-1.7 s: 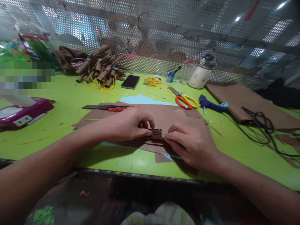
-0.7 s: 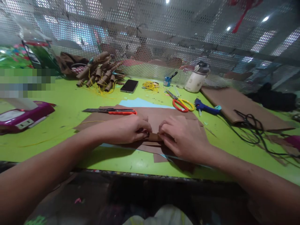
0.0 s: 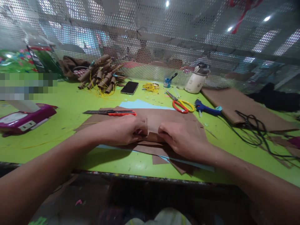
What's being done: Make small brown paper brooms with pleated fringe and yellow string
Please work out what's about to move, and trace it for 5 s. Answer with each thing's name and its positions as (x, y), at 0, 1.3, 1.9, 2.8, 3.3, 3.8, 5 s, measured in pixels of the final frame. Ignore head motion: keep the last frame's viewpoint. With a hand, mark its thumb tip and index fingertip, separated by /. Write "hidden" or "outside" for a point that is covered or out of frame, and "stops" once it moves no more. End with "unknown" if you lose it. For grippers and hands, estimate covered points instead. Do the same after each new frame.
left hand: (140, 137)/(139, 142) (150, 137)/(145, 142) (149, 137)/(144, 142) (151, 134)/(145, 139) (149, 134)/(145, 137) (151, 135)/(146, 138) (154, 134)/(149, 138)
right hand: (164, 134)/(164, 140) (159, 132)/(160, 133) (183, 139)/(179, 137) (173, 137)/(173, 139) (174, 135)/(174, 138) (164, 133)/(168, 137) (183, 130)/(183, 132)

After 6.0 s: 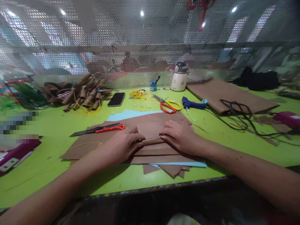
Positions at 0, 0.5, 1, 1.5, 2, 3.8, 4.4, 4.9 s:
rolled brown paper broom with yellow string: (146, 142) (146, 140) (145, 138) (144, 138) (144, 136) (144, 133) stops
left hand: (144, 143)/(145, 143) (142, 141)/(141, 145) (143, 138)/(141, 141) (141, 136)/(142, 140) (143, 140)/(140, 141) (142, 135)/(142, 136) stops
right hand: (162, 137)/(162, 139) (164, 136)/(164, 138) (163, 135)/(165, 138) (164, 133)/(163, 135) (167, 136)/(165, 137) (182, 126)/(175, 124) (181, 130)/(180, 129) (177, 124)/(172, 121)

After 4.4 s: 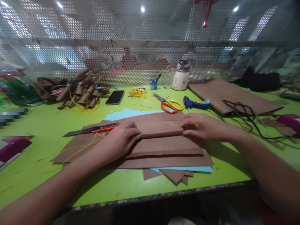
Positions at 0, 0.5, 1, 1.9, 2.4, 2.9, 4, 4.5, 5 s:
rolled brown paper broom with yellow string: (144, 135) (145, 134) (143, 136) (144, 133) (145, 132) (145, 130) (145, 127) (139, 116) (134, 109)
left hand: (142, 136)/(142, 137) (142, 136)/(141, 137) (139, 136)/(141, 137) (140, 132)/(140, 134) (140, 132)/(140, 132) (140, 129)/(139, 135) (140, 123)/(142, 124) (148, 127)/(151, 134) (143, 113)/(149, 119)
right hand: (184, 132)/(183, 130) (179, 126)/(174, 122) (171, 134)/(169, 136) (167, 132)/(165, 133) (165, 129)/(167, 133) (164, 130)/(167, 132) (162, 125)/(164, 127) (162, 124)/(158, 126) (157, 131)/(152, 127)

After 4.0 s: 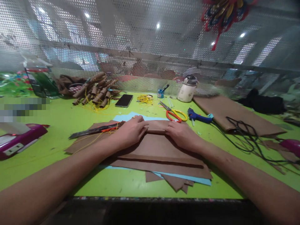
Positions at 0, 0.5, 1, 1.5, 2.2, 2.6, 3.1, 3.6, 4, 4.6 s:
rolled brown paper broom with yellow string: (150, 131) (148, 121) (145, 114) (145, 114) (139, 109) (141, 111) (135, 115) (134, 114) (134, 115) (140, 111)
left hand: (147, 127)/(148, 128) (156, 131)/(157, 138) (153, 118)/(157, 124) (148, 112)/(151, 116) (140, 105)/(145, 111) (145, 110)/(147, 112) (138, 108)/(141, 115) (136, 105)/(137, 112) (135, 106)/(138, 112) (142, 108)/(143, 113)
right hand: (167, 132)/(168, 135) (168, 131)/(163, 132) (162, 137)/(158, 132) (152, 139)/(149, 129) (151, 143)/(151, 154) (146, 139)/(144, 138) (145, 142)/(141, 129) (140, 136)/(139, 138) (142, 133)/(135, 136) (146, 135)/(141, 131)

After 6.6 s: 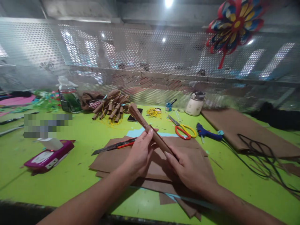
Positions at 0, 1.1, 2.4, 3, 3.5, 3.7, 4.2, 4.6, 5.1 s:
rolled brown paper broom with yellow string: (151, 132) (152, 133) (157, 157) (163, 164) (161, 159) (160, 159) (159, 159) (150, 145) (153, 149)
blue hot glue gun: (208, 133) (208, 133) (208, 133) (208, 133) (208, 133) (208, 133) (208, 133) (209, 130) (210, 127)
orange utility knife: (115, 146) (115, 146) (125, 145) (126, 140) stops
left hand: (154, 130)/(158, 131) (157, 132)/(163, 136) (170, 146)/(172, 154) (175, 163)/(183, 159) (172, 154)/(176, 159) (172, 154)/(171, 165) (170, 154)/(167, 163) (158, 141)/(155, 146) (160, 143)/(159, 151)
right hand: (167, 154)/(160, 153) (173, 146)/(169, 152) (193, 154)/(184, 150) (189, 153)/(181, 150) (187, 143)/(179, 136) (185, 133)/(179, 128) (181, 131)/(176, 128) (186, 124)/(186, 126) unknown

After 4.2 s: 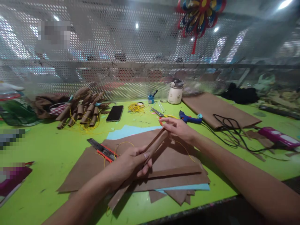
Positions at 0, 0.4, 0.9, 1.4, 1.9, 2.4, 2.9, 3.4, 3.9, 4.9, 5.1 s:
rolled brown paper broom with yellow string: (144, 160) (132, 148) (136, 151) (137, 152) (138, 155) (138, 157) stops
blue hot glue gun: (189, 119) (190, 116) (191, 114) (191, 112) (181, 118) (180, 124) (182, 121) (177, 130) (181, 125) (183, 123) (178, 131)
left hand: (154, 153)/(153, 162) (140, 141)/(138, 147) (144, 143)/(143, 151) (144, 144)/(146, 149) (146, 145)/(145, 154) (148, 146)/(148, 156) stops
right hand: (163, 124)/(159, 122) (169, 115)/(169, 117) unknown

